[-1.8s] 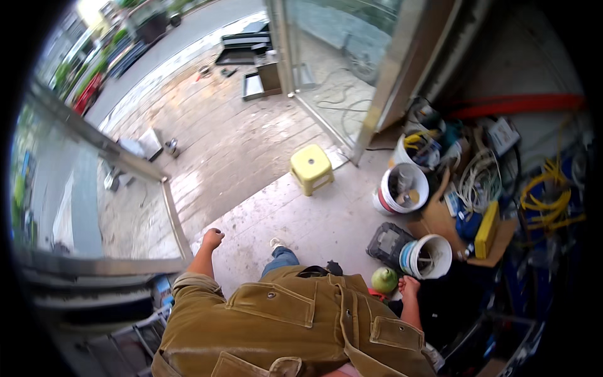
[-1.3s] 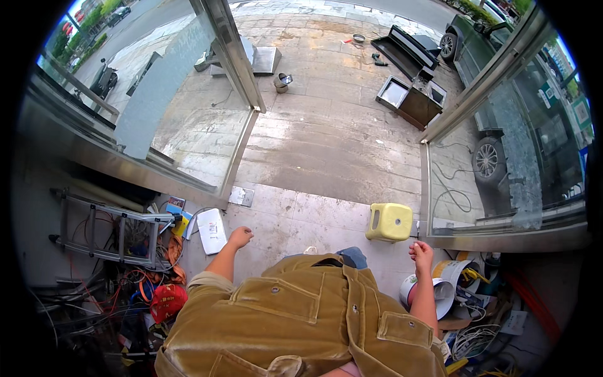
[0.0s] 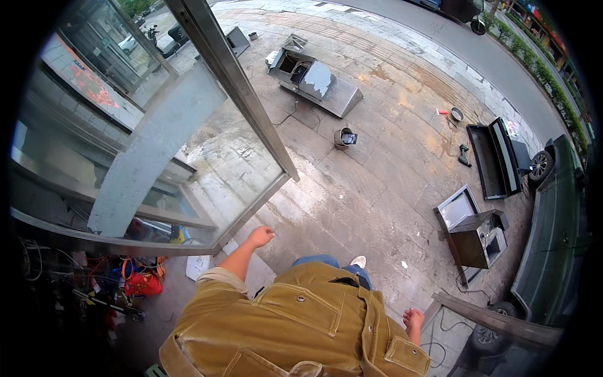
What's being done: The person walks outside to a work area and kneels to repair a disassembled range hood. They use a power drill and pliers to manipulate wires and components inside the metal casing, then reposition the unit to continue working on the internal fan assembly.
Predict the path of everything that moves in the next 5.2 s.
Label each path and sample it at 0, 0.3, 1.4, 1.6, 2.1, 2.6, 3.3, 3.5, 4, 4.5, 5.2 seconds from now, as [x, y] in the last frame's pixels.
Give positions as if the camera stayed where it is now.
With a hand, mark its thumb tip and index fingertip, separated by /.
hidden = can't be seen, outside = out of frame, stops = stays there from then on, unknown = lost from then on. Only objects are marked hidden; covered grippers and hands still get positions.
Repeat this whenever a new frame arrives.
left hand: [273, 235]/[272, 234] [303, 236]/[301, 233] [277, 238]/[275, 238] [282, 262]/[279, 262] [308, 257]/[305, 256] [306, 270]/[303, 269] [269, 320]/[269, 318] [262, 290]/[262, 288] [274, 288]/[273, 286] [283, 337]/[284, 335] [261, 243]/[260, 241]
right hand: [411, 309]/[409, 309] [427, 269]/[426, 269] [411, 218]/[410, 220] [410, 222]/[409, 224] [435, 231]/[435, 231] [424, 216]/[424, 217] [347, 235]/[348, 233] [364, 223]/[364, 222] [356, 211]/[353, 202] [299, 230]/[294, 224] [379, 183]/[378, 179]

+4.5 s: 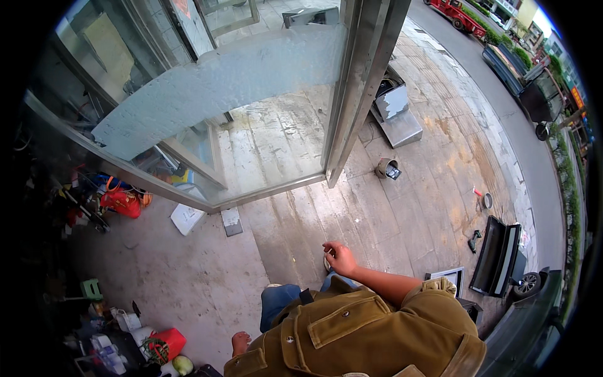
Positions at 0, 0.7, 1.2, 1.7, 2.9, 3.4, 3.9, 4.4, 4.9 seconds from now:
left hand: [249, 334]/[250, 332] [276, 242]/[274, 238] [291, 226]/[288, 223] [334, 185]/[332, 183] [491, 183]/[489, 182] [497, 182]/[494, 180] [512, 175]/[510, 175] [492, 190]/[490, 190] [479, 206]/[476, 204]
right hand: [328, 254]/[325, 246] [411, 242]/[413, 238] [414, 267]/[415, 264] [425, 248]/[425, 248] [474, 270]/[473, 271] [508, 259]/[507, 259] [507, 235]/[506, 235] [486, 236]/[485, 236] [471, 243]/[468, 241]

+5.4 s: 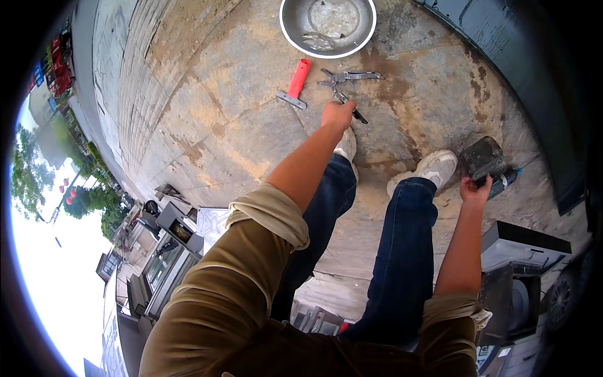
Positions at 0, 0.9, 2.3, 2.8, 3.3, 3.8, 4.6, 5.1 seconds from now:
green and black cordless drill: [489, 172] outside [102, 230] [115, 238] [128, 247] [137, 253] [148, 256] [152, 247]
metal pliers: [346, 88] [244, 334] [221, 291] [202, 271] [183, 273] [190, 271] [201, 268] [201, 262]
left hand: [353, 104]/[349, 113] [257, 337]/[264, 339] [230, 297]/[232, 299] [208, 272]/[209, 275] [186, 272]/[187, 272] [194, 271]/[192, 271] [202, 268]/[203, 269] [202, 265]/[204, 266]
right hand: [490, 173]/[481, 170] outside [108, 210]/[108, 208] [116, 221]/[116, 220] [128, 218]/[128, 217] [138, 241]/[137, 239] [144, 243]/[143, 242] [151, 232]/[150, 231]

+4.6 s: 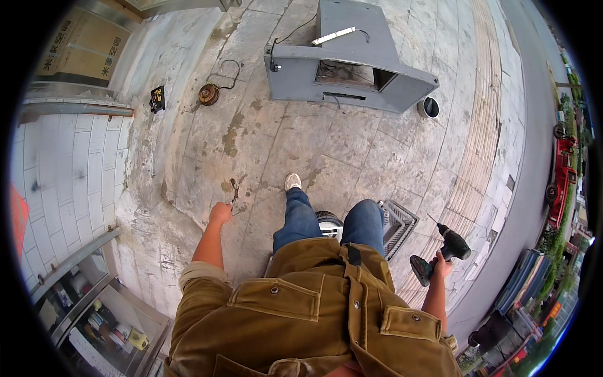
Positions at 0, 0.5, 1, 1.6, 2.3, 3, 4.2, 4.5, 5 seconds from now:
green and black cordless drill: [443, 254] [446, 166] [412, 139] [404, 153] [396, 174] [401, 150] stops
metal pliers: [234, 196] [240, 160] [257, 126] [241, 121] hidden hidden [304, 99] hidden hidden
white light bar with cable: [334, 36] [334, 36] [334, 36] [334, 36] [334, 36] [334, 36] [340, 37] [367, 99] [361, 124]
left hand: [233, 204]/[232, 214] [236, 168]/[229, 172] [256, 126]/[251, 129] [251, 128]/[248, 128] [311, 104]/[316, 103] [317, 105]/[325, 100] [333, 45]/[329, 35] [352, 102]/[355, 94] [334, 131]/[340, 127]
right hand: [441, 251]/[441, 255] [438, 184]/[437, 189] [413, 159]/[414, 161] [408, 168]/[408, 172] [393, 189]/[397, 193] [389, 165]/[392, 167] [357, 99]/[356, 97] [399, 102]/[389, 93] [381, 110]/[375, 112]

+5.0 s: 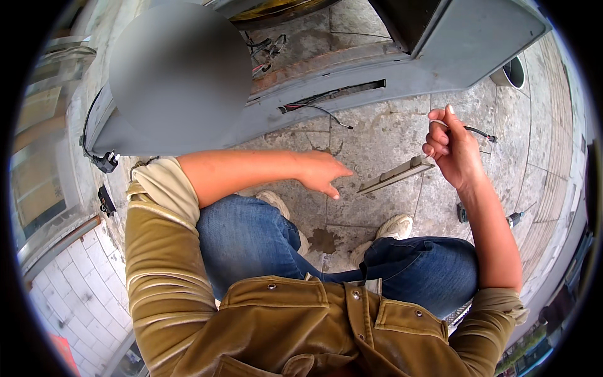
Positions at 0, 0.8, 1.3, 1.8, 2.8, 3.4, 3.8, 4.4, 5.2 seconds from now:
white light bar with cable: [399, 173] [413, 175] [409, 178] [409, 180] [418, 182] [408, 183] [405, 182] [396, 183] [416, 185]
black range hood wire with connector: [327, 112] [332, 112] [330, 111] [333, 113] [338, 118] [312, 144] [314, 143] [322, 129] [305, 149]
left hand: [334, 193]/[348, 171] [300, 128]/[306, 108] [315, 125]/[302, 101] [315, 120]/[303, 101] [299, 122]/[315, 112] [296, 128]/[304, 123] [302, 129]/[307, 124] [315, 173]/[328, 171] [302, 140]/[309, 137]
right hand: [448, 109]/[432, 119] [429, 122]/[407, 140] [429, 124]/[407, 148] [425, 130]/[403, 153] [412, 147]/[401, 153] [406, 153]/[398, 161] [401, 155]/[396, 159] [426, 146]/[398, 130] [410, 147]/[387, 159]

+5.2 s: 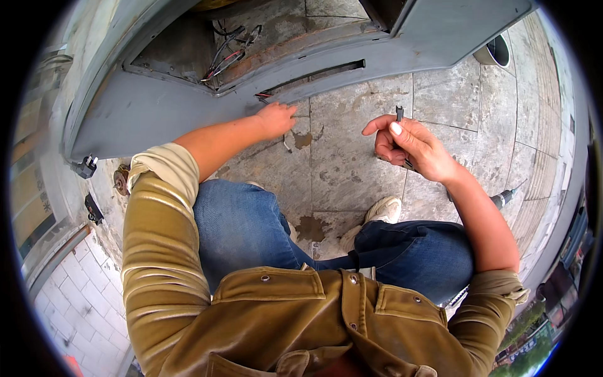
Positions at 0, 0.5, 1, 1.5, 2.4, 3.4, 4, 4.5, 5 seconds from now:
black range hood wire with connector: [284, 135] [287, 61] [293, 70] [293, 77] [297, 89] [294, 99] [297, 98] [296, 97] [287, 93]
left hand: [281, 126]/[289, 123] [290, 72]/[295, 64] [297, 82]/[293, 90] [302, 87]/[294, 92] [294, 87]/[288, 54] [286, 68]/[282, 46] [287, 68]/[288, 51] [294, 68]/[293, 45] [293, 62]/[296, 75]
right hand: [394, 123]/[369, 138] [386, 126]/[367, 131] [369, 108]/[358, 113] [300, 100]/[292, 101] [299, 101]/[294, 106] [294, 108]/[289, 111] [294, 107]/[289, 110] [294, 108]/[290, 110] [290, 110]/[286, 114]

